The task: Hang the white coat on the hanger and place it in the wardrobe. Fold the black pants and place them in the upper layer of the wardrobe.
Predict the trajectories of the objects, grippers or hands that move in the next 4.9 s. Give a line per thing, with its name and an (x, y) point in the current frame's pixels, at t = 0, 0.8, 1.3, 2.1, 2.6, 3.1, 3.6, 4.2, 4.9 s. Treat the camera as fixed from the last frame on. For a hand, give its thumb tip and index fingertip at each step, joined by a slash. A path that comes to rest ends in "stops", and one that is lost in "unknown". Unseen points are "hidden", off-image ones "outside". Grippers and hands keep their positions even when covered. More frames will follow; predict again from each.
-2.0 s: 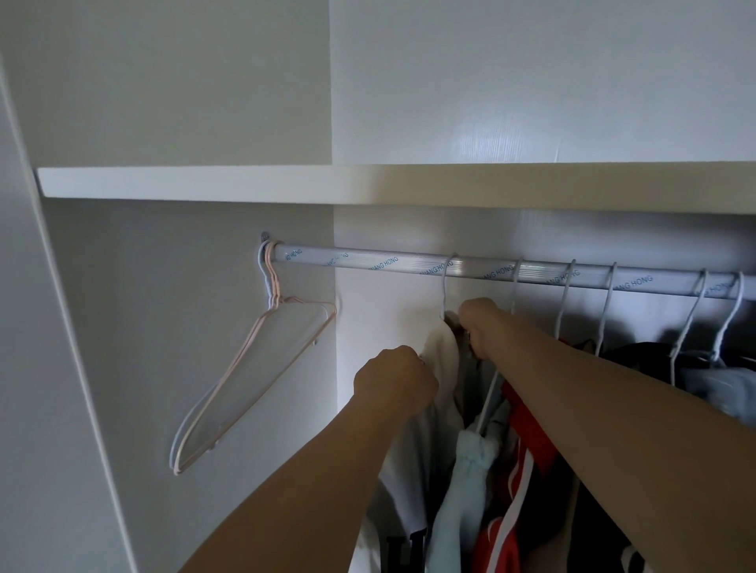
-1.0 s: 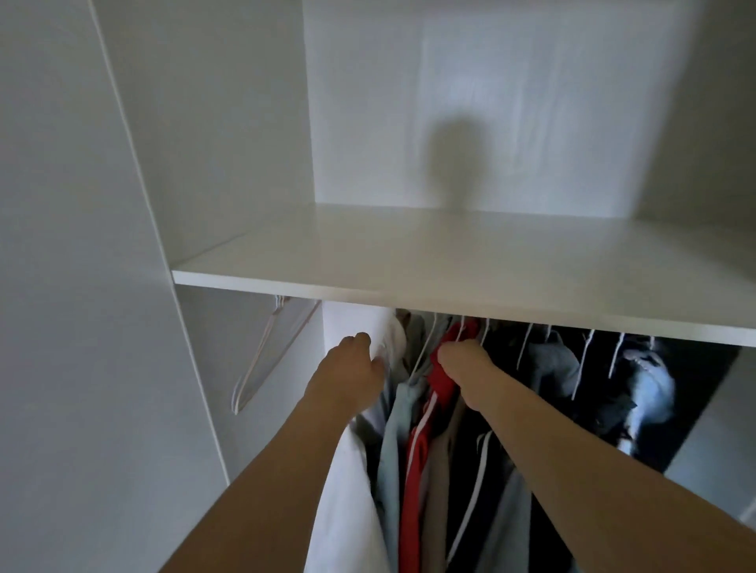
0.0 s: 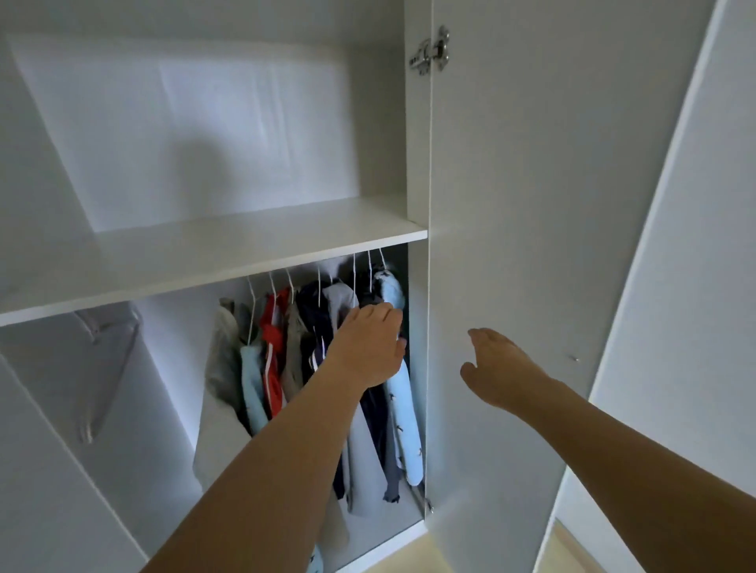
left hand: (405, 335)/(400, 309) outside unknown
right hand: (470, 361)/(471, 332) outside unknown

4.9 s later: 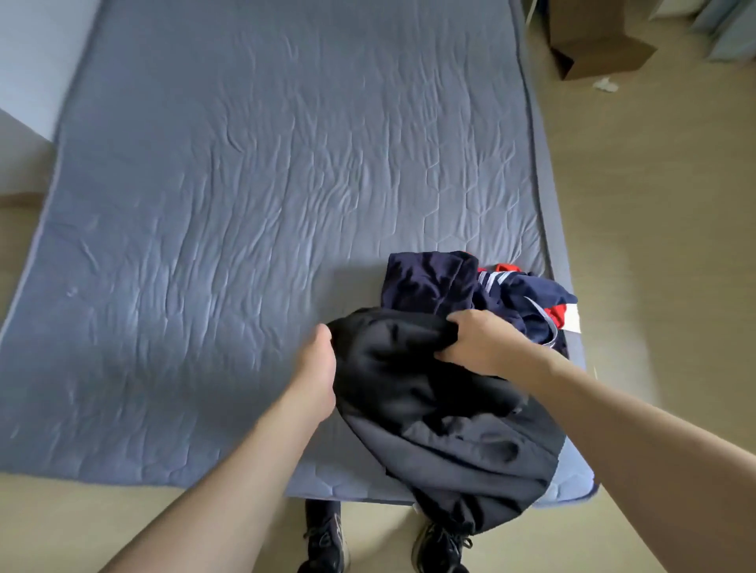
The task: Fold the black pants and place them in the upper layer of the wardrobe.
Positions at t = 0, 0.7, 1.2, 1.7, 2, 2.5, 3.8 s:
black sweatshirt with teddy bear print: (437, 413) outside (7, 167) (225, 320) (251, 303) (237, 310) (202, 300)
navy and red track jacket with white stripes: (490, 293) (400, 257) (370, 231) stops
left hand: (329, 330)/(348, 340) outside outside (170, 314)/(171, 321) (256, 247)/(238, 228) (201, 246)/(198, 253) (8, 241)/(18, 238)
right hand: (435, 350)/(445, 336) outside (45, 192)/(18, 158) (253, 316)/(262, 312) (256, 304)/(274, 292) (249, 310)/(255, 310) (131, 350)/(143, 357)

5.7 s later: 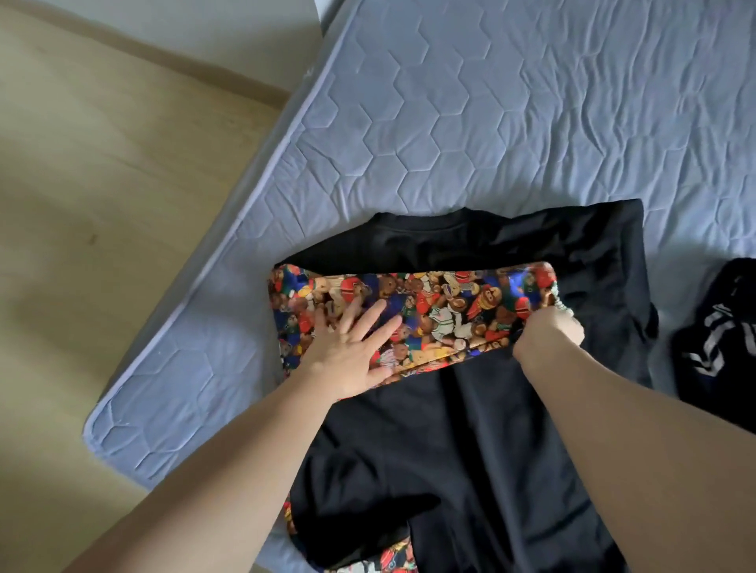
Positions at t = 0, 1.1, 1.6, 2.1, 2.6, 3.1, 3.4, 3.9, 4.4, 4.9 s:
black sweatshirt with teddy bear print: (467, 396) (481, 445) (550, 463) (531, 411) (595, 399) (596, 414) (603, 435) (680, 459) (510, 443) (501, 388)
left hand: (391, 367)/(396, 313) outside (555, 386)/(573, 338) (522, 309)/(525, 297) (627, 234)/(616, 221) (668, 181)/(646, 178) (718, 317)/(717, 296) (747, 287)/outside (415, 336)/(401, 335) (548, 266)/(536, 271)
right hand: (531, 311)/(540, 317) outside (658, 407)/(658, 403) (657, 287)/(643, 279) outside (667, 397)/(633, 386) (740, 378)/(726, 367) (744, 400)/(744, 353) (618, 357)/(605, 330) (579, 351)/(607, 318)

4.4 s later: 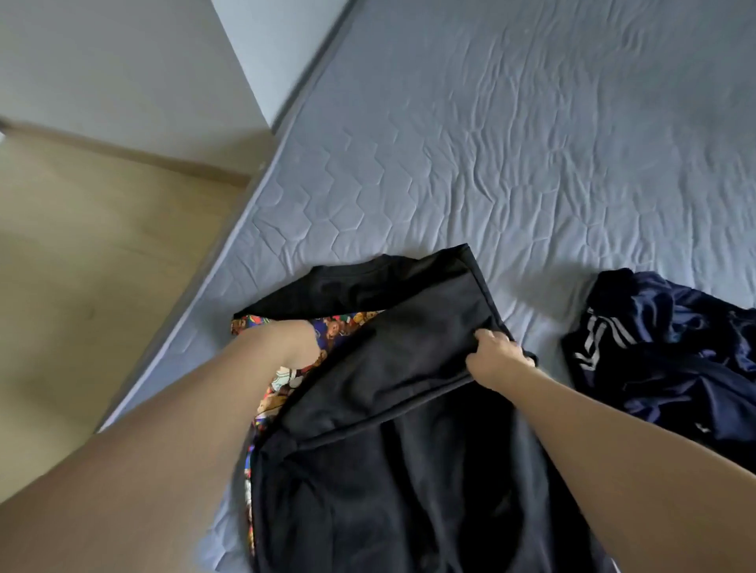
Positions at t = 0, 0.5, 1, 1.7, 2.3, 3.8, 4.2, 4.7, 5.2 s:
black sweatshirt with teddy bear print: (396, 431) (422, 400) (398, 398) (396, 407) (374, 405) (366, 390) (361, 413) (381, 405) (390, 403)
left hand: (312, 354)/(308, 356) (444, 295)/(437, 300) (410, 316)/(395, 331) (371, 326)/(353, 327) (265, 351)/(248, 367) (267, 364)/(255, 351) (255, 370)/(234, 355) (381, 338)/(381, 315) (367, 354)/(360, 328)
right hand: (476, 357)/(476, 339) (481, 361)/(503, 332) (447, 281)/(443, 284) (443, 280)/(439, 255) (362, 306)/(374, 296) (322, 396)/(327, 362) (364, 388)/(362, 376) (418, 360)/(437, 326) (445, 361)/(449, 332)

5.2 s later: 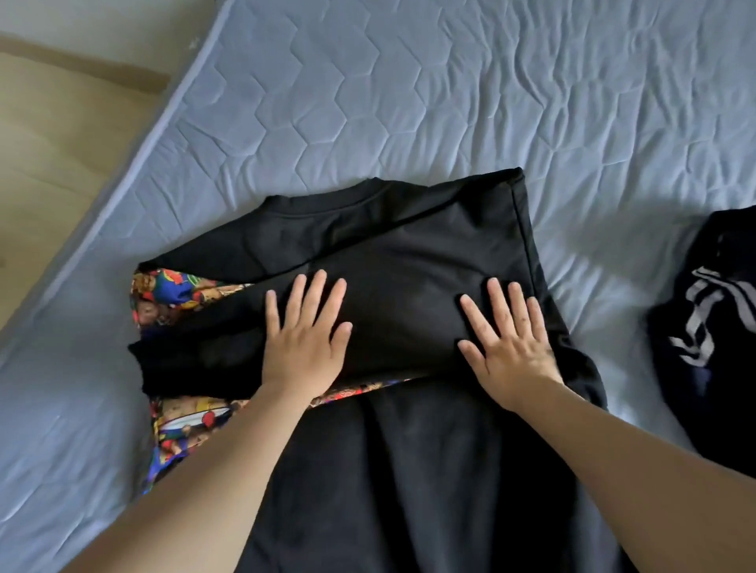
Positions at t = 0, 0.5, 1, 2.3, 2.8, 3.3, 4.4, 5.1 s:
black sweatshirt with teddy bear print: (378, 402) (384, 425) (379, 477) outside (366, 517) (325, 383) (341, 325) (349, 321)
left hand: (345, 327)/(336, 287) (276, 382)/(235, 348) outside outside unknown
right hand: (463, 340)/(471, 296) (513, 379)/(541, 328) outside outside unknown

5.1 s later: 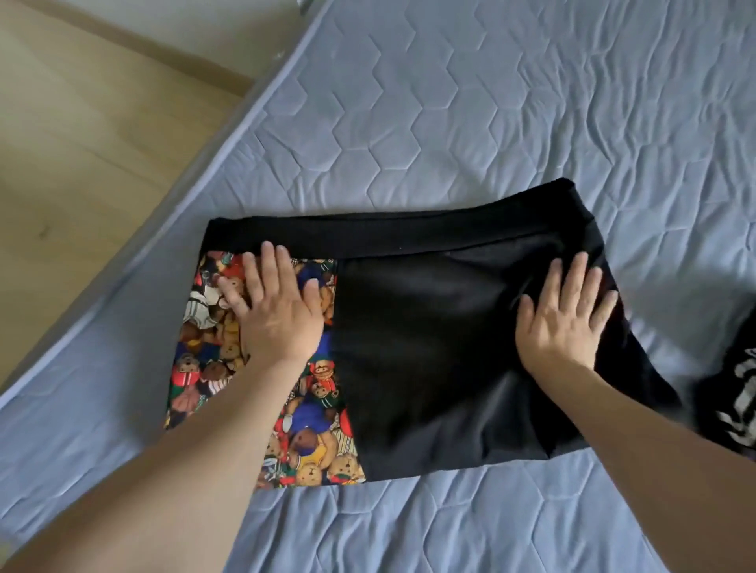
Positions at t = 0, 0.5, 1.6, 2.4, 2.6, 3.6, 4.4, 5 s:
black sweatshirt with teddy bear print: (408, 348) (406, 347) (408, 350) (528, 331) (573, 354) (489, 452) (466, 469) hidden
left hand: (309, 277)/(278, 246) (298, 385)/(256, 346) (233, 265)/(227, 279) (493, 132)/(473, 159) (637, 199)/(623, 193) (432, 425)/(362, 404) (443, 358)/(398, 335) unknown
right hand: (524, 294)/(556, 262) (584, 358)/(640, 379) (212, 482)/(237, 404) (608, 406)/(584, 402) (693, 447)/(711, 431) (558, 502)/(556, 497) (499, 336)/(517, 339) unknown

